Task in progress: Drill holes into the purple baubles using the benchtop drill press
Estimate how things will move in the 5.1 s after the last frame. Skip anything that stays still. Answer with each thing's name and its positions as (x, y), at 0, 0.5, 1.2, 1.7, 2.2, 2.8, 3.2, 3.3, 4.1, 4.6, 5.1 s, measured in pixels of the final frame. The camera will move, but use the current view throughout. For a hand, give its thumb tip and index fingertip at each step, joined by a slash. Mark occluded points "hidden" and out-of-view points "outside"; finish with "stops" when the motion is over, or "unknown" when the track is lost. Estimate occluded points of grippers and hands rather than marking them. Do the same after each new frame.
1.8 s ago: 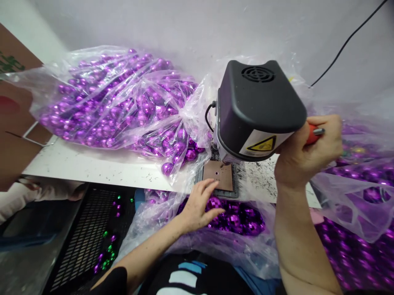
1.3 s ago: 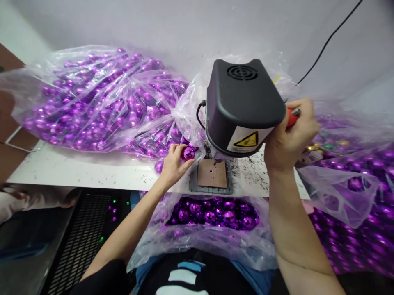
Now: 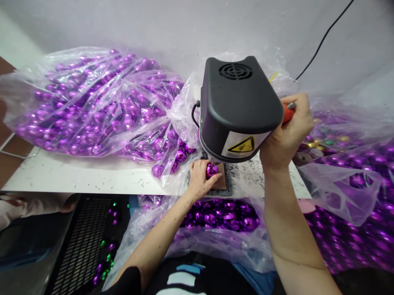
drill press feed lever with red grip: (288, 113) (281, 169) (265, 182) (278, 160) (295, 130) (293, 124) (289, 114) (289, 114) (289, 151) (270, 180) (264, 182)
purple bauble: (212, 170) (213, 171) (212, 170) (213, 170) (209, 205) hidden hidden hidden hidden hidden hidden
purple bauble: (181, 155) (181, 155) (181, 155) (181, 155) (181, 155) (185, 156) (205, 171) (207, 172) (213, 171) stops
left hand: (219, 174)/(214, 164) (217, 174)/(213, 165) (217, 174)/(213, 165) (218, 174)/(213, 165) (217, 203)/(213, 180) (190, 163)/(185, 150) (211, 177)/(206, 163) (212, 177)/(208, 163) (217, 174)/(213, 164) stops
right hand: (274, 96)/(271, 109) (264, 162)/(268, 157) (252, 175)/(252, 172) unknown

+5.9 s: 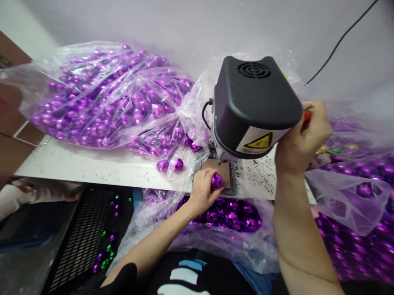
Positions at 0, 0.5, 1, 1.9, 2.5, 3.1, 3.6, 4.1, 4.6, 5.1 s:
drill press feed lever with red grip: (306, 117) (307, 116) (306, 113) (307, 112) (306, 112) (291, 172) (279, 178) (270, 183) (307, 134) (307, 118)
purple bauble: (179, 165) (189, 166) (203, 169) (215, 169) (217, 170) (217, 170) (218, 169) (217, 169) (217, 170) hidden
left hand: (222, 188)/(220, 172) (175, 166)/(183, 157) (199, 164)/(204, 158) (219, 174)/(216, 163) (221, 174)/(218, 164) (221, 175)/(220, 165) (221, 174)/(219, 164) (220, 174)/(218, 163) (220, 175)/(218, 164) (199, 153)/(200, 149)
right hand: (303, 101)/(287, 117) (304, 101)/(286, 118) (303, 101)/(285, 116) (304, 101)/(285, 116) (297, 100)/(285, 118) (271, 161)/(277, 157) unknown

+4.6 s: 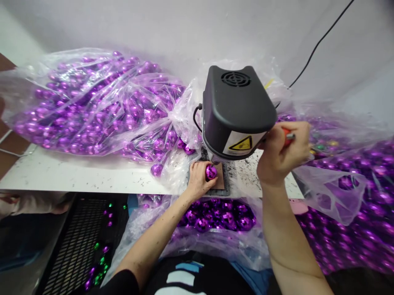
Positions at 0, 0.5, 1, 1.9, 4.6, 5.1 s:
drill press feed lever with red grip: (286, 136) (284, 122) (283, 117) (284, 117) (271, 174) (289, 136)
purple bauble: (188, 149) (189, 153) (193, 163) (209, 171) (211, 172) hidden
left hand: (214, 176)/(212, 166) (192, 156)/(194, 152) (194, 160)/(190, 153) (214, 176)/(209, 163) (216, 173)/(211, 165) (215, 225)/(224, 214)
right hand: (276, 131)/(269, 131) (280, 107)/(270, 123) (278, 103)/(267, 118) (280, 103)/(268, 117) (254, 172)/(250, 166) (281, 124)/(269, 130)

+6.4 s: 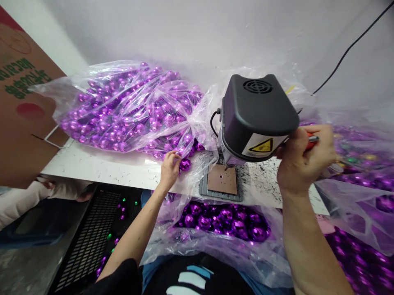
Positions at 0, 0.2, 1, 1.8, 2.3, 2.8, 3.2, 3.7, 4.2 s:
drill press feed lever with red grip: (310, 142) (311, 142) (310, 132) (306, 123) (307, 123) (311, 138) (289, 180) (283, 185) hidden
purple bauble: (185, 166) (185, 166) (195, 153) (219, 175) (223, 175) stops
left hand: (182, 158)/(181, 158) (168, 149)/(165, 151) (198, 157)/(196, 146) (225, 179)/(221, 167) (228, 178)/(224, 168) stops
right hand: (297, 127)/(290, 135) (298, 127)/(291, 135) (300, 116)/(288, 129) (307, 108)/(288, 122) (305, 109)/(289, 122) (299, 128)/(290, 133) (274, 171)/(280, 169) (269, 177)/(272, 174) unknown

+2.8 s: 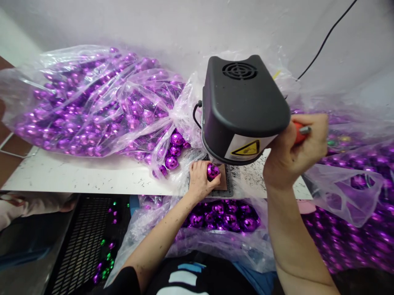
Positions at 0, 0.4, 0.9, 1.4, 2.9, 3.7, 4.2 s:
drill press feed lever with red grip: (300, 132) (277, 179) (271, 183) hidden (292, 115) (294, 114) (296, 115)
purple bauble: (171, 162) (171, 162) (171, 162) (171, 162) (179, 165) (209, 171) (211, 171)
left hand: (217, 174)/(212, 165) (217, 174)/(213, 166) (217, 175)/(213, 166) (217, 174)/(212, 166) (188, 167)/(181, 158) (214, 176)/(209, 162) (217, 174)/(213, 165)
right hand: (287, 122)/(277, 127) (261, 169)/(267, 167) (256, 175)/(259, 172) unknown

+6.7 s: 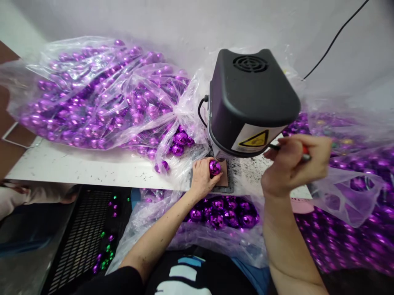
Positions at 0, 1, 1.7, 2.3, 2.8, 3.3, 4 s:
drill press feed lever with red grip: (300, 153) (306, 130) (307, 120) (303, 110) (303, 109) (304, 110) (277, 176)
purple bauble: (162, 166) (169, 161) (200, 170) (206, 166) (214, 168) stops
left hand: (219, 172)/(214, 161) (172, 166)/(171, 153) (204, 172)/(202, 162) (212, 169)/(205, 156) (217, 172)/(216, 162) stops
right hand: (284, 144)/(277, 143) (303, 113)/(283, 124) (306, 99)/(285, 117) (309, 90)/(285, 111) (306, 91)/(284, 111) (306, 94)/(284, 112) (262, 168)/(268, 163)

